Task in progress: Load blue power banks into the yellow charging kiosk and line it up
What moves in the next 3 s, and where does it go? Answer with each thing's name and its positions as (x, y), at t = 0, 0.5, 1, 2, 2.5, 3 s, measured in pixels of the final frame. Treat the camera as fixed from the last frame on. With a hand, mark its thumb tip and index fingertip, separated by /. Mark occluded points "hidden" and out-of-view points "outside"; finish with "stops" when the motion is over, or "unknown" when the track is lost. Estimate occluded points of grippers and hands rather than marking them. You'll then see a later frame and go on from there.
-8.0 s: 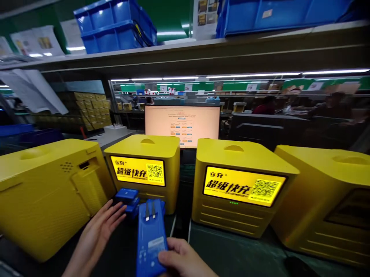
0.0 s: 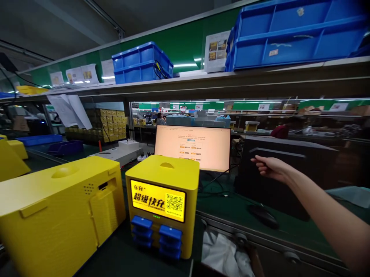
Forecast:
yellow charging kiosk with blue power banks: (163, 204) (163, 204) (163, 204) (163, 204) (163, 204) (205, 214)
yellow charging kiosk with empty slots: (61, 215) (61, 215) (61, 215) (99, 230) (125, 195) (125, 191)
black power cable plug: (254, 160) (174, 162) (166, 252) (140, 198) hidden hidden
right hand: (253, 157)/(251, 162) (175, 161)/(174, 163) (155, 257)/(152, 253) (141, 211)/(136, 201) outside (236, 256)/(243, 235)

